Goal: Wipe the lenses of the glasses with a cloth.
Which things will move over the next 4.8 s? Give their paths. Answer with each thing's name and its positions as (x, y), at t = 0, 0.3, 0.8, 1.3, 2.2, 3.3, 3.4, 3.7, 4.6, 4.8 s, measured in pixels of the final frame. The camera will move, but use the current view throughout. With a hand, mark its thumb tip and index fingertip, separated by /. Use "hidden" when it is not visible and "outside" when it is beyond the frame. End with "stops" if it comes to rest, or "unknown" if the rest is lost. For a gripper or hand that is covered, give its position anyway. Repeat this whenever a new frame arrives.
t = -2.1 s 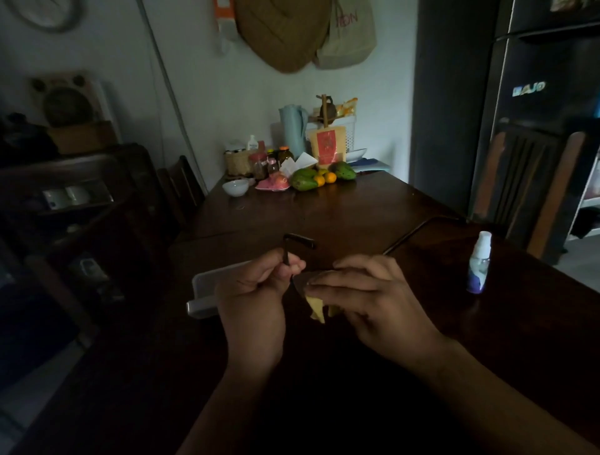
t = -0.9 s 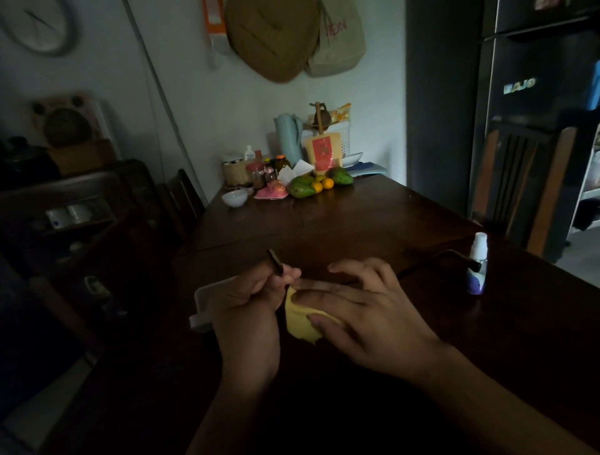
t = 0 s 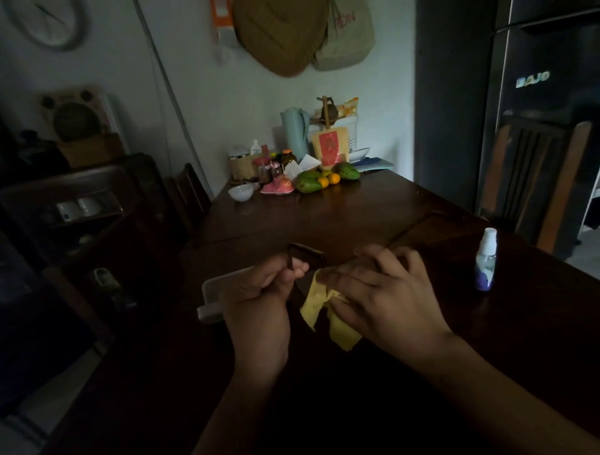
yellow cleaning cloth: (323, 308) (329, 312) (328, 312) (328, 315) (317, 317) (314, 311) (310, 313) (310, 311) (329, 320) (331, 318)
right hand: (335, 297)/(325, 275) (340, 305)/(325, 289) (339, 304)/(313, 292) (332, 303)/(319, 291) (334, 304)/(315, 289) (328, 301)/(310, 283) (327, 308)/(304, 285) (328, 304)/(311, 287) (340, 304)/(312, 294) (343, 303)/(319, 290)

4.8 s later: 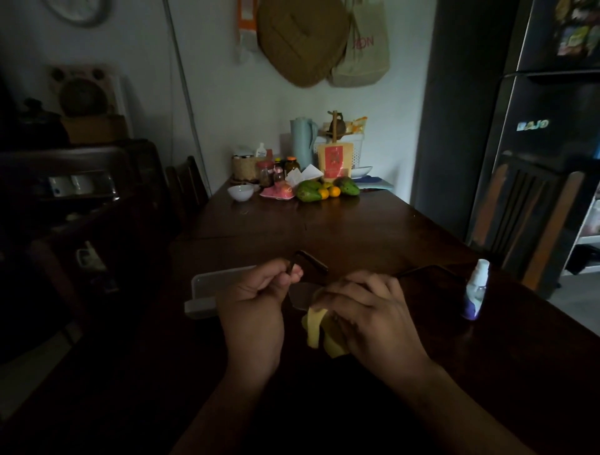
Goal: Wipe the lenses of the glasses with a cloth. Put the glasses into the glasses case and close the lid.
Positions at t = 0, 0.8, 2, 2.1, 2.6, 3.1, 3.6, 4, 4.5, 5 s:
dark-framed glasses: (322, 293) (310, 283) (299, 306) (289, 307) stops
yellow cleaning cloth: (322, 328) (329, 321) (334, 278) (324, 271) (285, 256) (258, 292) (234, 312) (239, 312) (222, 315) (244, 310)
translucent plastic glasses case: (210, 293) (210, 293) (210, 293) (210, 293) (210, 293) (206, 302) (214, 301) (218, 300) (219, 299) (230, 301)
left hand: (285, 272)/(297, 262) (270, 271)/(276, 252) (271, 322)/(291, 318) (259, 294)/(271, 285) (210, 308)/(212, 310) (219, 319)/(210, 300) (213, 322)/(211, 305) (213, 321)/(208, 299) (200, 313)/(212, 297) (207, 315)/(208, 304)
right hand: (334, 314)/(313, 298) (347, 313)/(316, 291) (329, 244)/(322, 240) (315, 237)/(308, 232) (276, 229)/(266, 226) (244, 270)/(232, 274) (243, 312)/(240, 300) (245, 304)/(232, 299) (221, 306)/(219, 303) (285, 282)/(257, 283)

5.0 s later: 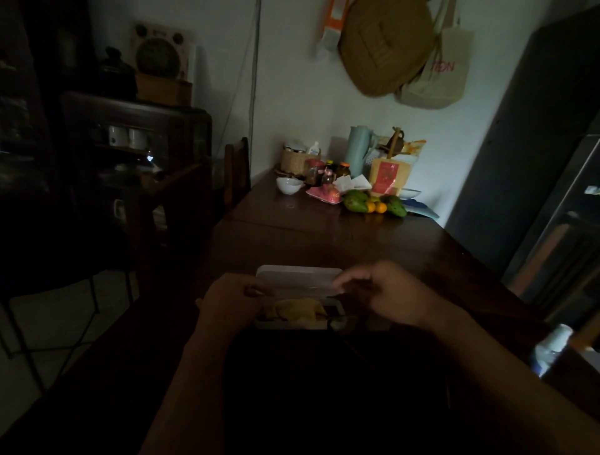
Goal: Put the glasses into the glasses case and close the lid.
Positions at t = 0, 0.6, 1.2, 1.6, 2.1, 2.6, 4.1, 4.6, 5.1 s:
dark-framed glasses: (361, 323) (361, 323) (371, 326) (374, 327) (376, 328) (374, 330) hidden (383, 341) (328, 301)
left hand: (268, 305)/(275, 295) (262, 302)/(277, 295) (360, 340)/(360, 300) (371, 334)/(360, 338) (363, 332)/(363, 305) (359, 337)/(364, 323) (280, 271)/(284, 264) (240, 275)/(238, 263) (262, 283)/(266, 284)
right hand: (354, 293)/(330, 288) (415, 348)/(398, 339) (412, 359)/(407, 344) (421, 364)/(410, 342) (412, 363)/(405, 334) (400, 344)/(395, 324) unknown

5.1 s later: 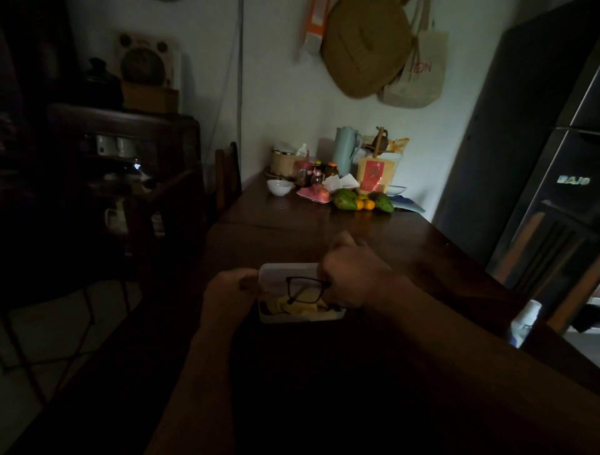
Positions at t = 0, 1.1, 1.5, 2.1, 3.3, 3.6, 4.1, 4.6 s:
dark-framed glasses: (322, 291) (302, 303) (299, 301) (298, 306) (307, 308) (307, 308) hidden hidden
translucent plastic glasses case: (300, 294) (300, 297) (299, 295) (297, 295) (302, 304) (311, 305) (328, 304) (336, 301)
left hand: (260, 279)/(263, 280) (267, 283)/(268, 282) (267, 282)/(270, 281) (264, 283)/(267, 282) (278, 264)/(278, 286) (296, 292)/(291, 285) (317, 292)/(319, 279) (325, 307)/(321, 280)
right hand: (323, 297)/(327, 283) (298, 303)/(292, 290) (302, 300)/(291, 287) (304, 306)/(287, 291) (313, 291)/(313, 283) (328, 297)/(322, 288) (344, 304)/(338, 286) (343, 311)/(349, 282)

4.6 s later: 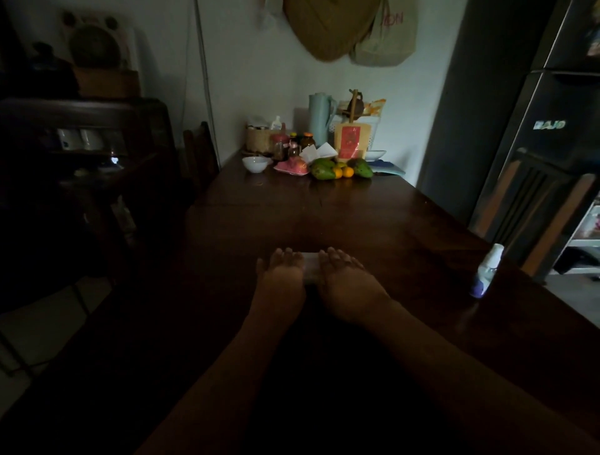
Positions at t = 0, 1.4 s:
left hand: (300, 275)/(295, 250) (298, 289)/(291, 257)
right hand: (316, 277)/(322, 249) (322, 289)/(330, 254)

